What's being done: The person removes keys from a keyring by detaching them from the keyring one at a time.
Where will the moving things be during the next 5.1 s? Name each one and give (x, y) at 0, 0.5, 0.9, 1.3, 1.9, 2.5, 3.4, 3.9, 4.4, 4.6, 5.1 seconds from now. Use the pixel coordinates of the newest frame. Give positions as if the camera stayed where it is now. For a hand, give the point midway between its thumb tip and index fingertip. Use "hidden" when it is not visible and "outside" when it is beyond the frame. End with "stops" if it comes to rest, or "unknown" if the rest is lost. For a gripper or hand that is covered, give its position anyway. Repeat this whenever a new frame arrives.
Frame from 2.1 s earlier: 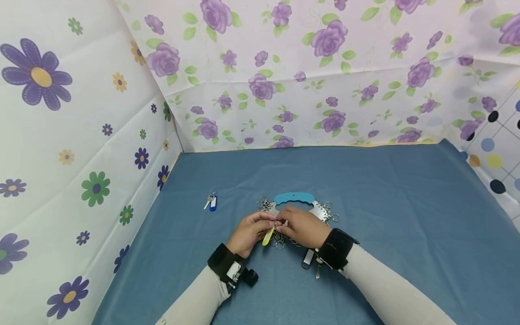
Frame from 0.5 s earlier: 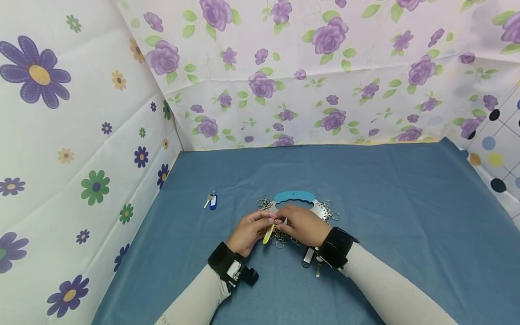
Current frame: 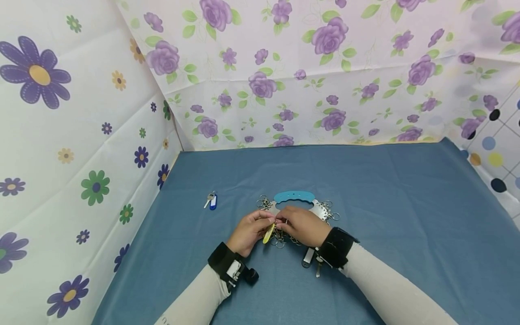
key with yellow tag: (269, 233) (270, 233) (270, 233) (270, 233) (265, 231) (256, 227) (225, 210) (208, 207) (197, 208) stops
left hand: (271, 216) (271, 216) (271, 216) (270, 216) (267, 214) (260, 209) (230, 193) (211, 189) (200, 192) (197, 193) (193, 194)

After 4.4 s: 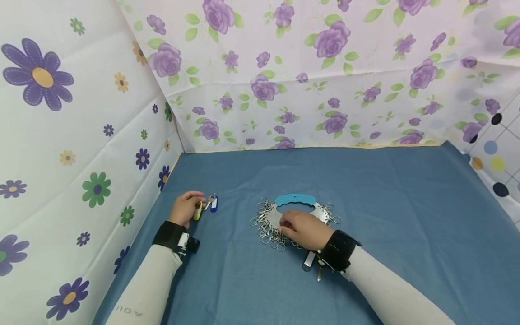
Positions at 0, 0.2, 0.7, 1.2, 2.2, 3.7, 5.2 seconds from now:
left hand: (200, 193) (198, 195) (194, 196) (191, 194) (194, 190) (264, 225) (301, 255)
right hand: (276, 226) (276, 226) (276, 226) (275, 226) (276, 222) (289, 215) (290, 217)

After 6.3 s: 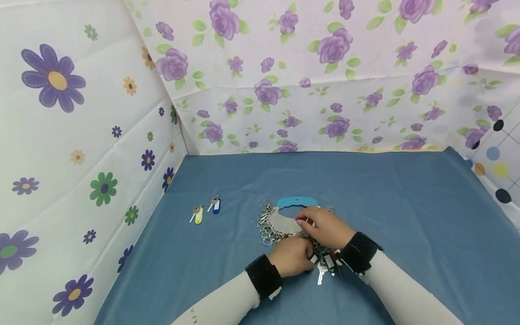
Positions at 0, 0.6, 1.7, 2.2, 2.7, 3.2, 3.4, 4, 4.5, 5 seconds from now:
key with black tag: (314, 259) (307, 250) (292, 229) (289, 225) (292, 230) (290, 230) (286, 230) stops
left hand: (305, 261) (299, 248) (288, 228) (284, 222) (289, 225) stops
right hand: (292, 219) (293, 219) (293, 226) (293, 226) (292, 229) stops

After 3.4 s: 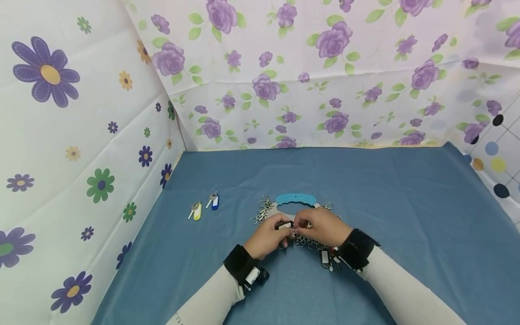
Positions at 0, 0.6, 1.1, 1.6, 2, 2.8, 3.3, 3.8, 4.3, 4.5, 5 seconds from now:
key with black tag: (285, 227) (285, 225) (282, 223) (282, 224) (282, 223) (285, 226) (287, 240) stops

